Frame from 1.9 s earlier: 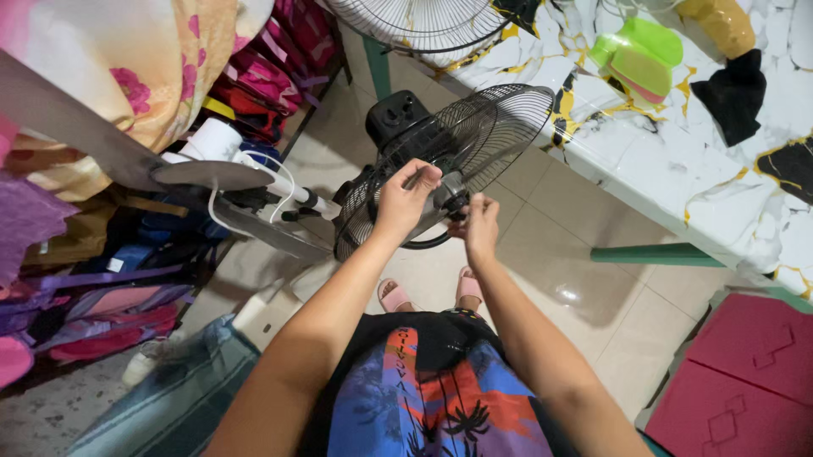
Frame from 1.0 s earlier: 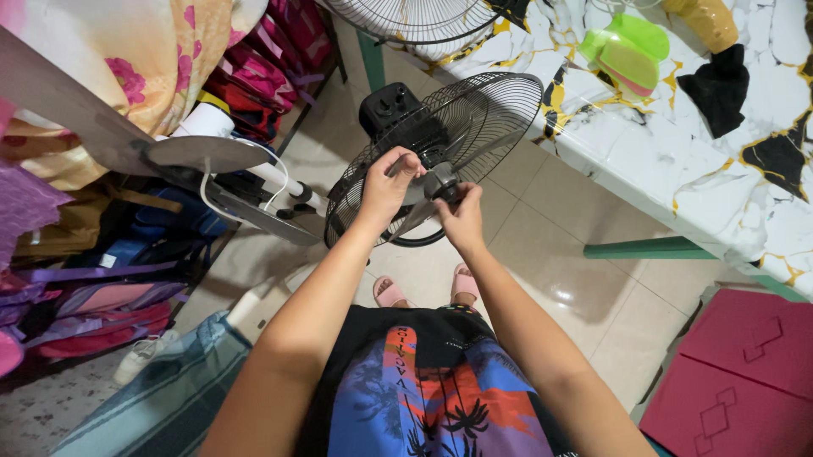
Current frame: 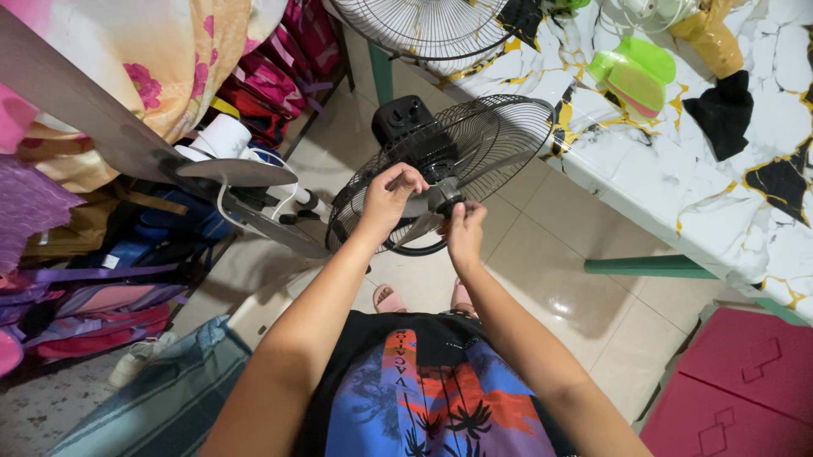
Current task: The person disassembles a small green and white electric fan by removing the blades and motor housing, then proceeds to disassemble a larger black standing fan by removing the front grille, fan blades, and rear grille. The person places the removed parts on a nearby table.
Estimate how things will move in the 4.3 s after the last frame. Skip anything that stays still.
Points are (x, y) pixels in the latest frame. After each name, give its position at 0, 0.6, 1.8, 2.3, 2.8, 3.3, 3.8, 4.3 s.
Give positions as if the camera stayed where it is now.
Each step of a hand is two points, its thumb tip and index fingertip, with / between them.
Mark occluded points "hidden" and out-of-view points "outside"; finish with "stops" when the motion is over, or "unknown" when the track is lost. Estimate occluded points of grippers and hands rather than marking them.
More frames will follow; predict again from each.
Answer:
black blade lock knob: (453, 207) (450, 210) (442, 223) (437, 224) (432, 224) (421, 232) stops
translucent gray fan blade: (443, 194) (443, 195) (430, 211) (425, 215) (418, 217) (403, 229) stops
left hand: (415, 178)/(418, 188) (413, 180)/(417, 191) (392, 202)/(400, 212) (381, 205)/(393, 216) (374, 206)/(386, 218) stops
right hand: (459, 204)/(465, 205) (467, 209)/(443, 222) (453, 217)/(438, 232) (449, 218)/(431, 240) (429, 228)/(447, 217) (431, 225)/(441, 225) (424, 224)/(437, 213) (422, 224)/(441, 205)

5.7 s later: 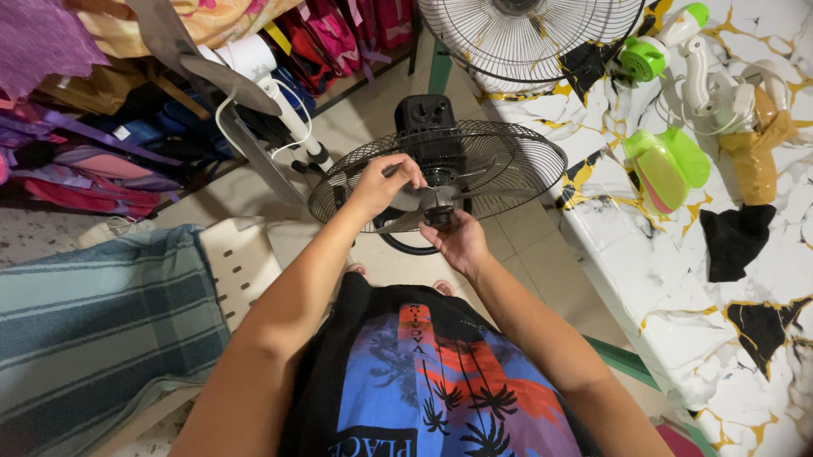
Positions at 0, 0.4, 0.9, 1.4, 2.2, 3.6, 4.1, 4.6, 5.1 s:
black blade lock knob: (440, 217) (440, 217) (441, 218) (441, 217) (454, 215) (461, 218) stops
translucent gray fan blade: (437, 199) (439, 199) (438, 200) (439, 198) (450, 197) (458, 197) stops
left hand: (415, 164)/(414, 184) (416, 164)/(414, 185) (416, 164)/(414, 185) (417, 164)/(415, 185) (432, 165)/(429, 185) (436, 166)/(432, 186) stops
right hand: (455, 209)/(433, 208) (453, 209)/(430, 215) (461, 216)/(443, 215) (454, 204)/(437, 206) (440, 220)/(466, 209) (450, 221)/(474, 217) (452, 210)/(471, 211) (475, 219)/(440, 230) (455, 227)/(476, 216)

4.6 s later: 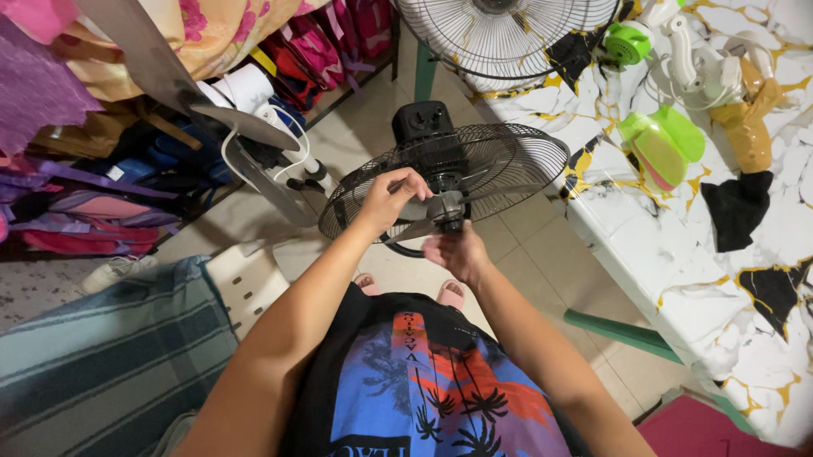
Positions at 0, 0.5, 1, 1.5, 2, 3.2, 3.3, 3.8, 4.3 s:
black blade lock knob: (451, 223) (451, 222) (455, 221) (451, 227) (462, 212) (575, 183) (596, 184) (617, 183) (612, 181)
translucent gray fan blade: (445, 206) (449, 202) (453, 202) (459, 186) (459, 186) (459, 186) (459, 186) (459, 186) (439, 187)
left hand: (418, 177)/(419, 197) (419, 174)/(422, 193) (425, 172)/(430, 190) (432, 228)/(433, 232) (444, 212)/(452, 213) (556, 198)/(560, 199) (573, 194)/(576, 189) (568, 199)/(570, 196) (428, 215)/(403, 200)
right hand: (468, 218)/(435, 233) (448, 229)/(468, 216) (462, 221)/(469, 220) (440, 235)/(466, 215) (462, 216)/(474, 209) (579, 191)/(589, 196) (596, 186)/(608, 192) (604, 183)/(623, 182) (438, 221)/(461, 168)

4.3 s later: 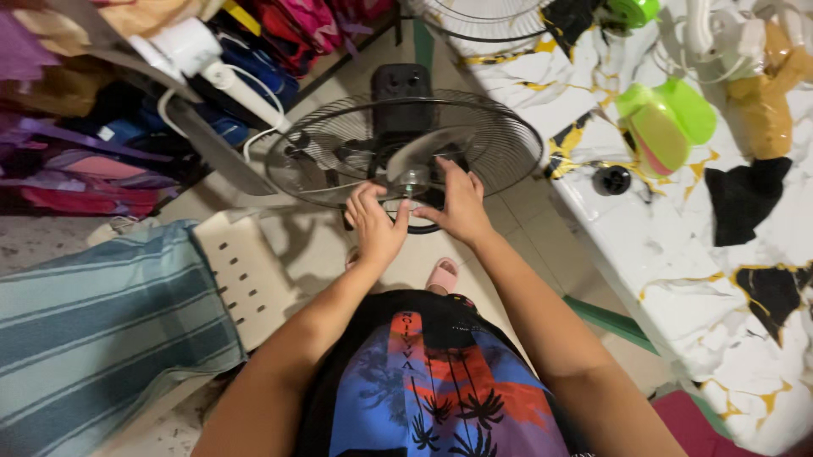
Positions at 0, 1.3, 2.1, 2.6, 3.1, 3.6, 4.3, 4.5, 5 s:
translucent gray fan blade: (412, 182) (517, 213) (661, 154) (667, 132) (627, 124) stops
black standing fan with rear grille: (404, 133) (404, 133) (404, 133) (404, 133) (404, 133) (387, 145) (412, 140) (406, 138) (404, 139)
left hand: (407, 208)/(380, 191) (508, 224)/(496, 197) (647, 159)/(635, 171) (554, 188)/(542, 166) (384, 112)/(392, 77) (356, 112)/(363, 91) (374, 105)/(377, 82) (363, 104)/(369, 78) (360, 110)/(366, 85)
right hand: (416, 215)/(442, 161) (499, 233)/(535, 206) (637, 208)/(679, 188) (648, 156)/(685, 151) (425, 172)/(427, 153) (402, 176)/(429, 135) (427, 186)/(427, 184) (427, 178)/(422, 183) (412, 180)/(422, 181)

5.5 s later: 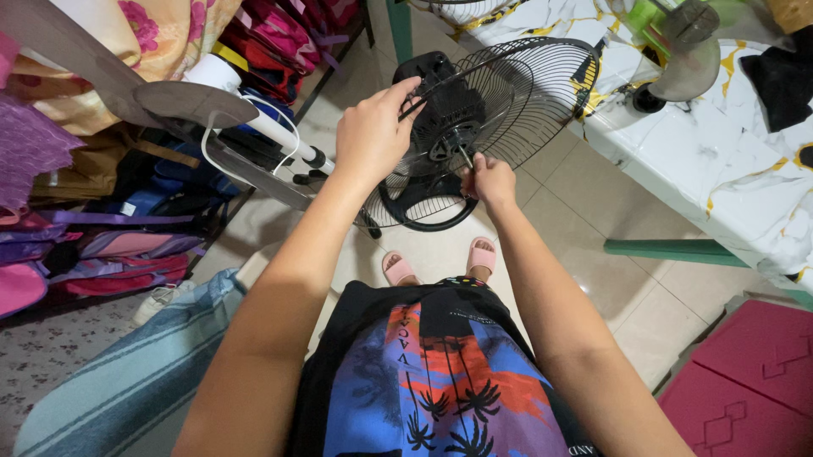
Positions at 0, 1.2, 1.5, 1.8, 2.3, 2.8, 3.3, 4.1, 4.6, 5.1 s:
black standing fan with rear grille: (451, 127) (458, 113) (449, 131) (443, 136) (453, 141) (443, 140) (433, 136) (426, 128) (423, 141) (424, 149)
left hand: (416, 110)/(417, 82) (418, 78)/(432, 47) (406, 156)/(427, 113) (400, 147)/(414, 111) (404, 150)/(433, 122) (387, 146)/(415, 113) (418, 117)/(416, 76) (425, 98)/(419, 61) (412, 118)/(417, 96) (418, 117)/(413, 101)
right hand: (477, 152)/(467, 173) (526, 90)/(559, 37) (471, 145)/(493, 90) (466, 127)/(480, 88) (481, 138)/(491, 103) (471, 136)/(474, 94) (449, 133)/(446, 62) (465, 130)/(462, 59) (466, 125)/(458, 82) (461, 123)/(454, 81)

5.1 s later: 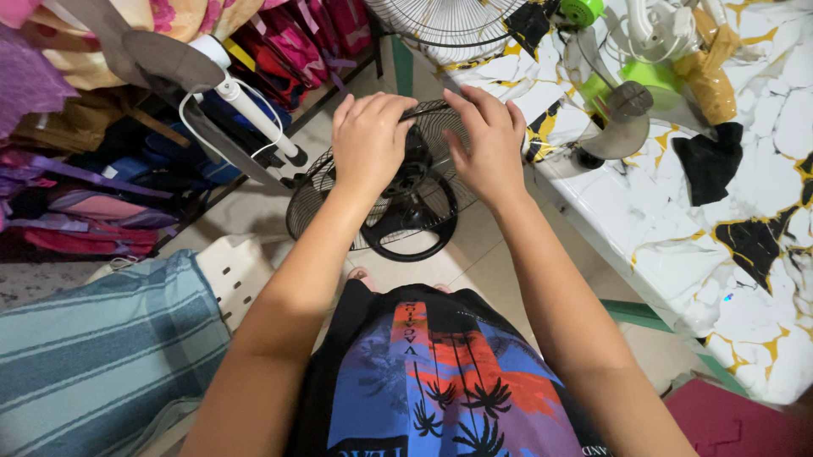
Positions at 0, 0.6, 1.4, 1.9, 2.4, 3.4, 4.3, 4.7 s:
black standing fan with rear grille: (412, 159) (406, 155) (401, 157) (380, 160) (365, 173) (368, 167) (362, 108) (350, 101)
white standing fan with large gray blades: (191, 63) (191, 63) (191, 63) (191, 63) (191, 63) (206, 95) (184, 140) (186, 168)
left hand: (412, 120)/(411, 104) (432, 81)/(416, 79) (425, 78)/(426, 57) (418, 153)/(409, 148) (340, 149)/(338, 137) (236, 115)/(167, 68) (224, 154)/(163, 127) (238, 177)/(168, 157)
right hand: (450, 136)/(451, 96) (469, 131)/(474, 139) (468, 136)/(473, 133) (442, 130)/(447, 127) (385, 140)/(381, 98) (317, 127)/(317, 100) (333, 127)/(301, 73) (263, 208)/(240, 161)

